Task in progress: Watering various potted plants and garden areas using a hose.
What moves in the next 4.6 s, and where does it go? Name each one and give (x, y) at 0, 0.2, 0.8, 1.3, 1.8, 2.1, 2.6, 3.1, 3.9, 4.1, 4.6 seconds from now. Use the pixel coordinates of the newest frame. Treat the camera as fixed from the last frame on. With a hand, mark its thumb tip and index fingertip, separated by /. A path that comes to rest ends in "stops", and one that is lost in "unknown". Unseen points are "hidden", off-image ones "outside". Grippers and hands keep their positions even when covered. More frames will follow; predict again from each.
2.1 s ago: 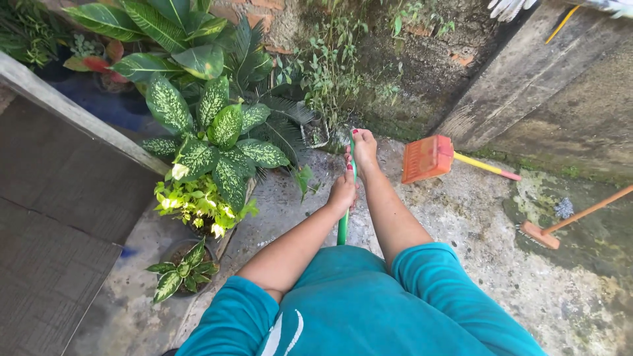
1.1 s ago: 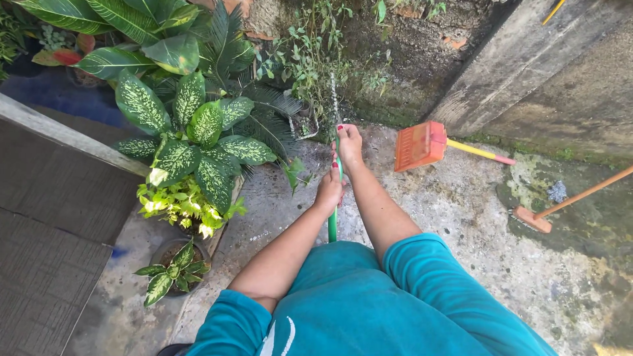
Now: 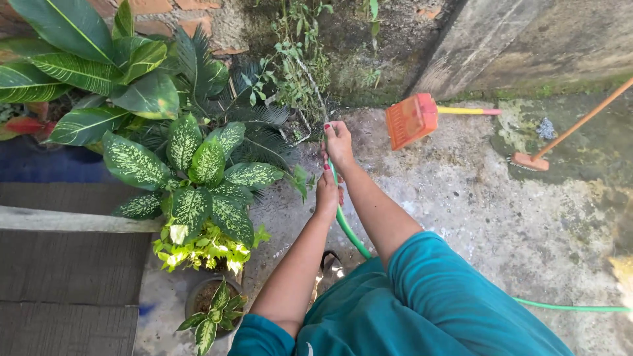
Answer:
green garden hose: (343, 222) (343, 209) (379, 187) (387, 175) (394, 184) (398, 193) (385, 206) (378, 211) (382, 209) (381, 213) (381, 222)
left hand: (325, 166)/(339, 181) (325, 161)/(339, 174) (357, 138)/(369, 148) (361, 122)/(377, 136) (368, 127)/(383, 143) (368, 140)/(386, 154) (335, 156)/(353, 158) (329, 167)/(349, 171) (335, 169)/(354, 175) (335, 168)/(353, 171) (337, 174)/(355, 179)
right hand: (326, 124)/(325, 125) (323, 122)/(323, 124) (341, 98)/(341, 100) (344, 88)/(343, 90) (355, 92)/(354, 93) (348, 108)/(347, 109) (304, 125)/(303, 125) (298, 137)/(298, 137) (303, 139)/(303, 139) (302, 140)/(302, 140) (303, 144)/(303, 145)

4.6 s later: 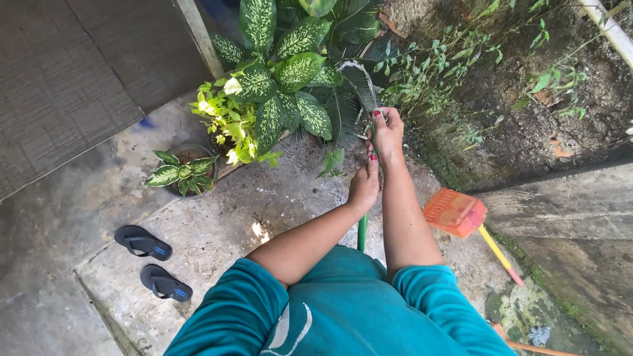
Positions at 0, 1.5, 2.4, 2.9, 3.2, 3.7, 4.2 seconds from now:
green garden hose: (363, 223) (357, 222) (365, 217) (350, 222) (330, 232) (301, 240) (302, 232)
left hand: (373, 158)/(379, 178) (369, 155)/(374, 177) (370, 149)/(378, 169) (361, 148)/(368, 173) (334, 161)/(343, 185) (297, 166)/(310, 191) (296, 163)/(309, 187)
right hand: (376, 112)/(376, 113) (369, 107)/(368, 108) (371, 105)/(371, 107) (364, 101)/(364, 103) (332, 115)/(333, 115) (293, 121)/(294, 124) (294, 122)/(294, 121)

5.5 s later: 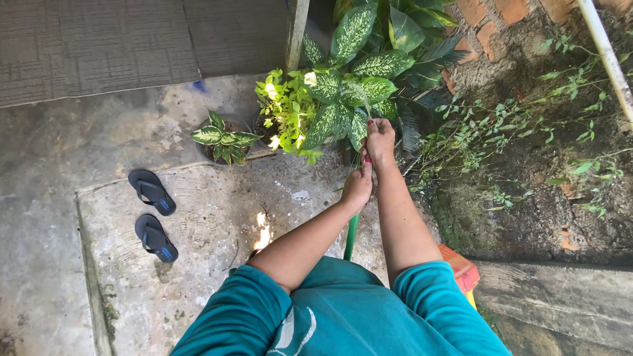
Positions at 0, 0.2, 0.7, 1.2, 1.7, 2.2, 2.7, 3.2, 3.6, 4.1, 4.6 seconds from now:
green garden hose: (353, 225) (354, 225) (353, 225) (352, 226) (351, 228) (353, 228) (351, 230) (342, 234) (328, 234) (323, 233) (322, 231)
left hand: (368, 159)/(372, 182) (369, 159)/(373, 183) (368, 161)/(371, 186) (366, 161)/(369, 188) (366, 165)/(370, 190) (369, 163)/(371, 191) (365, 167)/(366, 195) (350, 172)/(355, 196) (324, 173)/(333, 196) (320, 170)/(328, 192) (319, 165)/(329, 187)
right hand: (370, 122)/(369, 124) (371, 122)/(371, 124) (370, 123)/(369, 127) (368, 124)/(367, 126) (370, 128)/(369, 128) (373, 125)/(371, 127) (365, 132)/(364, 133) (348, 138)/(347, 140) (319, 143)/(319, 146) (315, 138)/(314, 140) (314, 131)/(315, 132)

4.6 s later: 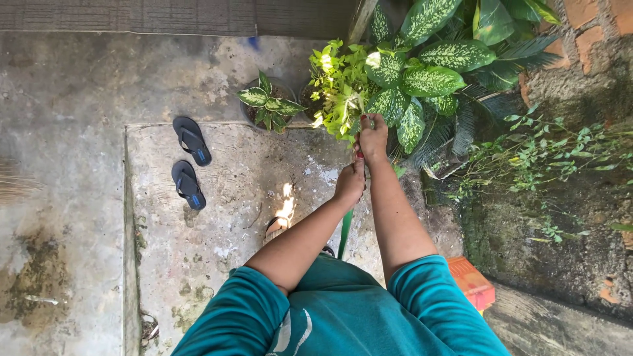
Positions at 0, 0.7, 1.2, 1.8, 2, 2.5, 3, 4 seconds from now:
green garden hose: (347, 222) (347, 217) (349, 209) (347, 196) (339, 200) (314, 197) (304, 194) (308, 196)
left hand: (360, 154)/(365, 179) (361, 151)/(365, 175) (364, 144)/(368, 167) (358, 135)/(361, 160) (340, 140)/(347, 163) (303, 136)/(316, 156) (292, 133)/(305, 155) (295, 139)/(307, 159)
right hand: (363, 117)/(363, 118) (364, 115)/(362, 115) (368, 108)/(366, 107) (358, 100)/(358, 102) (332, 105)/(333, 108) (290, 102)/(289, 104) (285, 103)/(285, 105) (284, 110)/(285, 111)

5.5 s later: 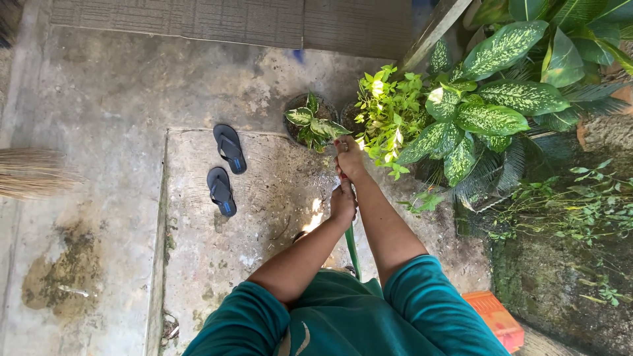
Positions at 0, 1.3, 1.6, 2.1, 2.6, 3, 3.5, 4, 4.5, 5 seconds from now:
green garden hose: (350, 237) (349, 231) (346, 229) (389, 238) (433, 239) (436, 235) (464, 234) (473, 227) (477, 233) (485, 229)
left hand: (344, 174)/(352, 196) (345, 174)/(353, 192) (342, 172)/(351, 189) (402, 179)/(404, 202) (443, 176)/(450, 190) (457, 174)/(458, 181) (495, 174)/(500, 184) (520, 165)/(507, 194) (519, 179)/(503, 205) (532, 178)/(516, 203)
right hand: (337, 143)/(335, 142) (343, 138)/(343, 136) (339, 137)/(339, 134) (413, 140)/(414, 141) (441, 135)/(440, 131) (463, 135)/(461, 135) (517, 132)/(518, 130) (569, 129)/(567, 130) (586, 148)/(584, 149) (598, 145)/(594, 147)

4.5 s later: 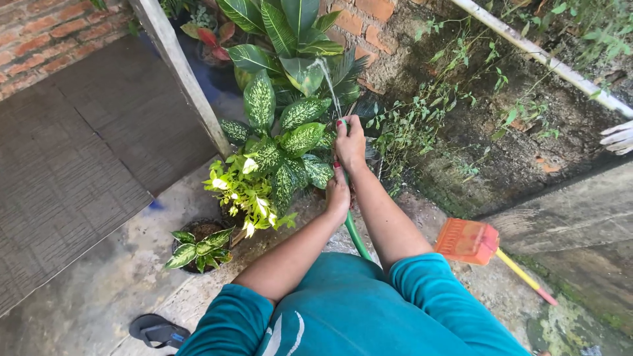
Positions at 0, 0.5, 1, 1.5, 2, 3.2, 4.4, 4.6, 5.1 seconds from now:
green garden hose: (350, 223) (349, 218) (357, 191) (389, 129) (385, 102) (354, 101) (347, 108) (348, 104) (338, 103)
left hand: (337, 165)/(348, 188) (339, 160)/(350, 182) (341, 130)/(358, 148) (358, 73)/(371, 76) (327, 38)/(320, 31) (319, 82)/(306, 73) (315, 98)/(314, 91) (312, 94)/(293, 80) (286, 84)/(298, 83)
right hand: (339, 122)/(341, 122) (340, 116)/(342, 117) (346, 85)/(347, 88) (359, 34)/(359, 37) (362, 56)/(358, 57) (333, 70)/(330, 71) (326, 80)/(323, 83) (331, 78)/(328, 80) (321, 79)/(319, 81)

